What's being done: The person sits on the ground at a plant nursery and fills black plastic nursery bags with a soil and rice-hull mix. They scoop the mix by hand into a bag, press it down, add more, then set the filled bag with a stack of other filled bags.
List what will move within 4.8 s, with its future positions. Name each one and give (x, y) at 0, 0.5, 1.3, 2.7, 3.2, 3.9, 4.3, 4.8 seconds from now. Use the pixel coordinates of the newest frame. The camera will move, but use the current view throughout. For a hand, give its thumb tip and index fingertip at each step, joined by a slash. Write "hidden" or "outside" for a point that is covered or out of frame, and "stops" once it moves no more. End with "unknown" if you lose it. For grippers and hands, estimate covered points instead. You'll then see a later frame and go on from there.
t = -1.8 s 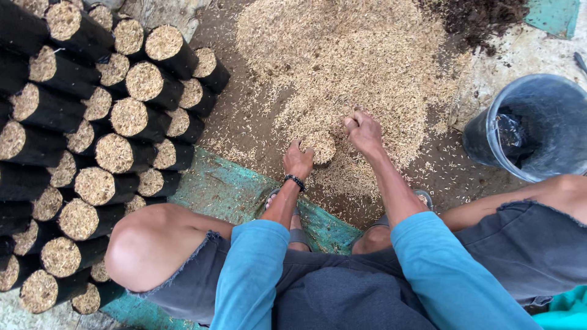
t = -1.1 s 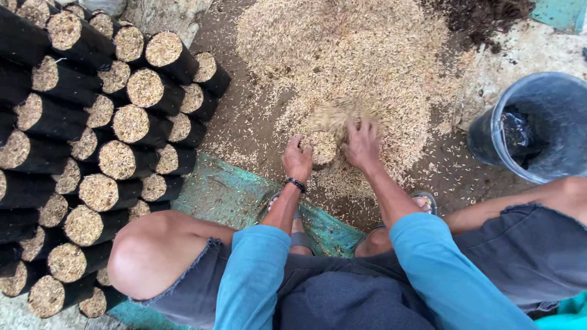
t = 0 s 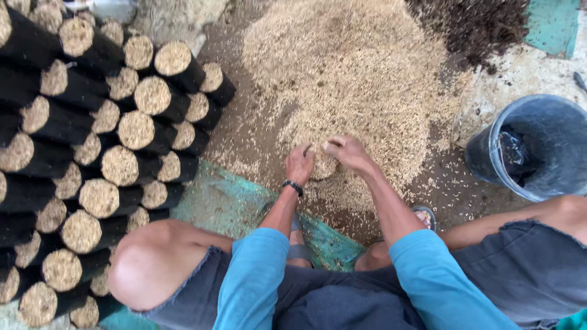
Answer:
black nursery bag full of rice-hull mix: (322, 164) (317, 168) (320, 162) (318, 158) (314, 161) (311, 135) (322, 139) (321, 144)
left hand: (308, 150)/(309, 143) (305, 154)/(309, 153) (307, 152)/(303, 143) (309, 149)/(295, 140) (305, 156)/(302, 145) (317, 142)/(290, 124) (322, 155)/(299, 115) (325, 145)/(300, 128)
right hand: (325, 151)/(323, 151) (323, 160)/(314, 151) (329, 151)/(328, 139) (330, 153)/(330, 148) (324, 156)/(328, 150) (327, 134)/(330, 126) (316, 152)/(328, 109) (325, 132)/(335, 123)

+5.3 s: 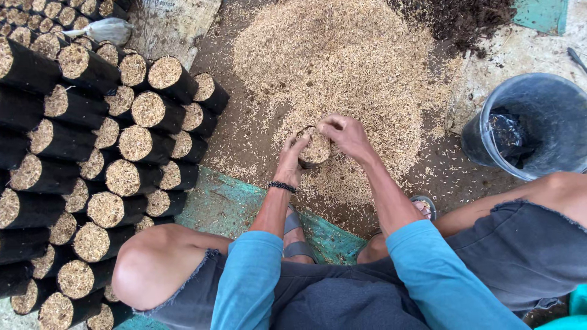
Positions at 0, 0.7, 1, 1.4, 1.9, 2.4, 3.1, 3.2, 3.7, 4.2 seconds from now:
black nursery bag full of rice-hull mix: (314, 147) (310, 140) (311, 145) (315, 137) (316, 134) (314, 130) (314, 127) (313, 125) (270, 74) outside
left hand: (307, 137)/(298, 133) (298, 128)/(295, 128) (300, 131)/(295, 127) (298, 124)/(298, 124) (305, 121)/(290, 130) (310, 127)/(293, 124) (309, 126)/(292, 128) (309, 123)/(294, 128) (259, 72)/(255, 81) outside
right hand: (320, 129)/(319, 128) (329, 119)/(330, 120) (311, 135)/(301, 126) (310, 130)/(331, 118) (314, 119)/(334, 114) (313, 121)/(334, 113) (310, 118)/(331, 110) (313, 118)/(334, 109) (318, 69)/(315, 68) (306, 107)/(308, 105)

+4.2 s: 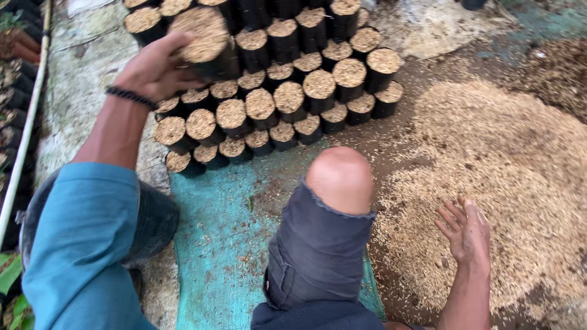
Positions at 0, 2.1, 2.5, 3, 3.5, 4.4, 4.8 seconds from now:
black plastic nursery bag: hidden hidden hidden hidden outside outside (545, 219)
left hand: (189, 39)/(196, 39) (289, 76)/(283, 59) (445, 184)/(461, 167) (462, 239)/(472, 226) outside (581, 267)/(569, 260) (540, 218)/(526, 210)
right hand: (467, 202)/(462, 199) (568, 238)/(568, 225) outside outside outside (494, 296)/(492, 291) (494, 287)/(487, 278)

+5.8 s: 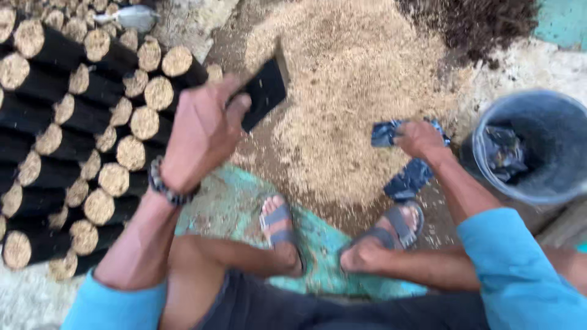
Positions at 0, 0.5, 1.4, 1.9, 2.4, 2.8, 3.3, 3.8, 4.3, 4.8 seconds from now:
black plastic nursery bag: (262, 90) (335, 107) hidden hidden hidden (359, 151) (365, 148) (343, 141) (350, 133) (364, 129)
flat black plastic bag: (404, 134) (445, 167) stops
left hand: (246, 101)/(240, 97) (301, 109)/(299, 94) (416, 141)/(413, 145) (390, 149)/(390, 153) (410, 161)/(409, 165) (363, 159)/(363, 160) (372, 148)/(369, 151) (340, 148)/(338, 132) (340, 139)/(342, 140) (345, 147)/(348, 146)
right hand: (392, 142)/(396, 133) (385, 93)/(371, 92) (373, 177)/(374, 176) unknown

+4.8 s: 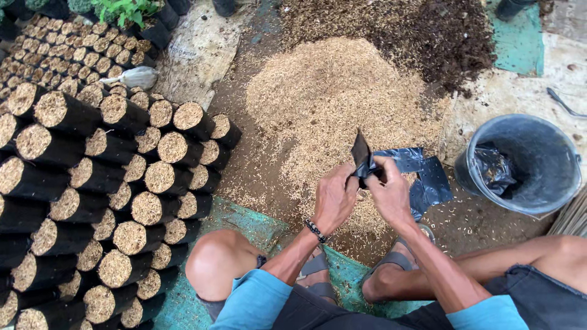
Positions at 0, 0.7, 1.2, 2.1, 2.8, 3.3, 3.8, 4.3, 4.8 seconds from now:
black plastic nursery bag: (364, 160) (358, 177) (363, 176) (366, 178) (358, 174) (366, 178) (373, 180) (355, 166) (349, 160)
left hand: (351, 178)/(353, 176) (346, 180)/(350, 178) (341, 176)/(344, 169) (341, 184)/(344, 168) (344, 181)/(343, 160) (338, 180)/(342, 174) (359, 184)/(356, 169) (343, 155)/(335, 155) (331, 143)/(318, 145)
right hand: (375, 175)/(373, 162) (371, 176)/(370, 170) (380, 175)/(379, 160) (383, 179)/(386, 155) (370, 183)/(371, 163) (384, 177)/(384, 170) (385, 178)/(385, 171) (345, 212)/(347, 199) (362, 222)/(367, 208)

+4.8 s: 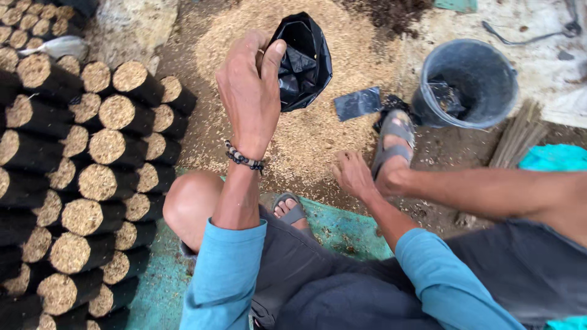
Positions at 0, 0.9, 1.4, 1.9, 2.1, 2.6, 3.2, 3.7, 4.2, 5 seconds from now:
black plastic nursery bag: (300, 62) (244, 67) (283, 140) (290, 150) (283, 143) (290, 145) (286, 149) (285, 148) (283, 150) (293, 148)
left hand: (279, 43)/(267, 51) (222, 51)/(212, 50) (270, 133)/(266, 130) (279, 139)/(278, 142) (281, 143)/(280, 145) (278, 152)/(275, 155) (276, 155)/(265, 151) (269, 153)/(265, 150) (264, 143)/(267, 140) (279, 139)/(278, 147)
right hand: (328, 168)/(332, 155) (286, 131)/(281, 104) (300, 120)/(303, 105) (297, 128)/(290, 131) (302, 117)/(287, 133) (300, 138)/(299, 127) (299, 145)/(295, 130) (298, 142)/(292, 125) (303, 171)/(298, 148) (313, 136)/(308, 123)

